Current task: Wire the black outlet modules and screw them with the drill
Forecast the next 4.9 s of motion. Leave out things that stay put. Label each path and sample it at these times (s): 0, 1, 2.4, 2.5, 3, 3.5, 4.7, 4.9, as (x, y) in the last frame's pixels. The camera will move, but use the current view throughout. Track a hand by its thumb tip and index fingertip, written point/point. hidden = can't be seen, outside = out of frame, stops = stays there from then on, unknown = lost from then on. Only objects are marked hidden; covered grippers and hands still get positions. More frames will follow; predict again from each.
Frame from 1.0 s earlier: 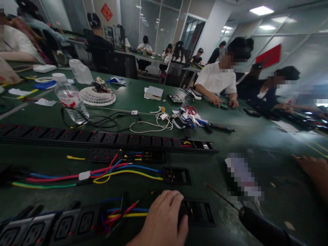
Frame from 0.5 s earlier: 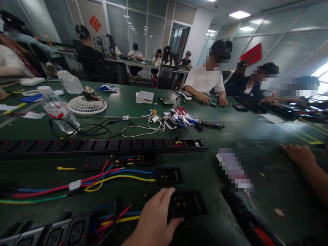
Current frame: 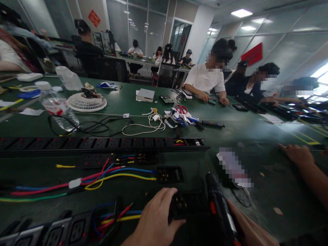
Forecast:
black and red cordless drill: (220, 210) (194, 188) stops
black terminal module: (187, 204) (184, 210) (183, 207) (183, 207) (183, 207) (185, 205) (200, 194) (194, 197)
blue and yellow wire bunch: (132, 215) (133, 214) (129, 215) (130, 215) (134, 215) (138, 211) (133, 214) (133, 214)
left hand: (178, 220)/(178, 191) (183, 224)/(180, 192) (177, 204)/(182, 203) (177, 202)/(181, 202) (171, 199)/(176, 198) (154, 190)/(158, 195) (167, 210)/(171, 200) (164, 205)/(169, 202)
right hand: (238, 228)/(229, 201) (185, 212)/(189, 182) (182, 209)/(183, 189) (182, 208)/(183, 189) (182, 210)/(181, 192) (179, 213)/(181, 190) (198, 198)/(200, 180) (191, 200)/(191, 182)

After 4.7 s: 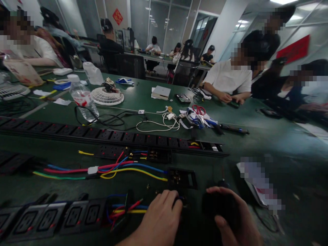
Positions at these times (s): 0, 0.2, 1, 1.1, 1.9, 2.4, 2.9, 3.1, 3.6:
black terminal module: (219, 208) (210, 209) (215, 216) (210, 215) (196, 215) (190, 214) (190, 215) (190, 216) (190, 218)
left hand: (176, 214)/(182, 205) (174, 208)/(179, 206) (176, 212)/(182, 209) (177, 213)/(182, 209) (177, 216)/(180, 213) (176, 217)/(181, 214) (177, 216)/(178, 218) (177, 218)/(177, 219) (174, 221)/(179, 217)
right hand: (216, 211)/(219, 191) (206, 211)/(207, 190) (203, 225)/(205, 195) (204, 225)/(201, 195) (193, 228)/(187, 196) (189, 229)/(182, 197) (190, 230)/(181, 198) (190, 232)/(180, 200) (189, 235)/(180, 203)

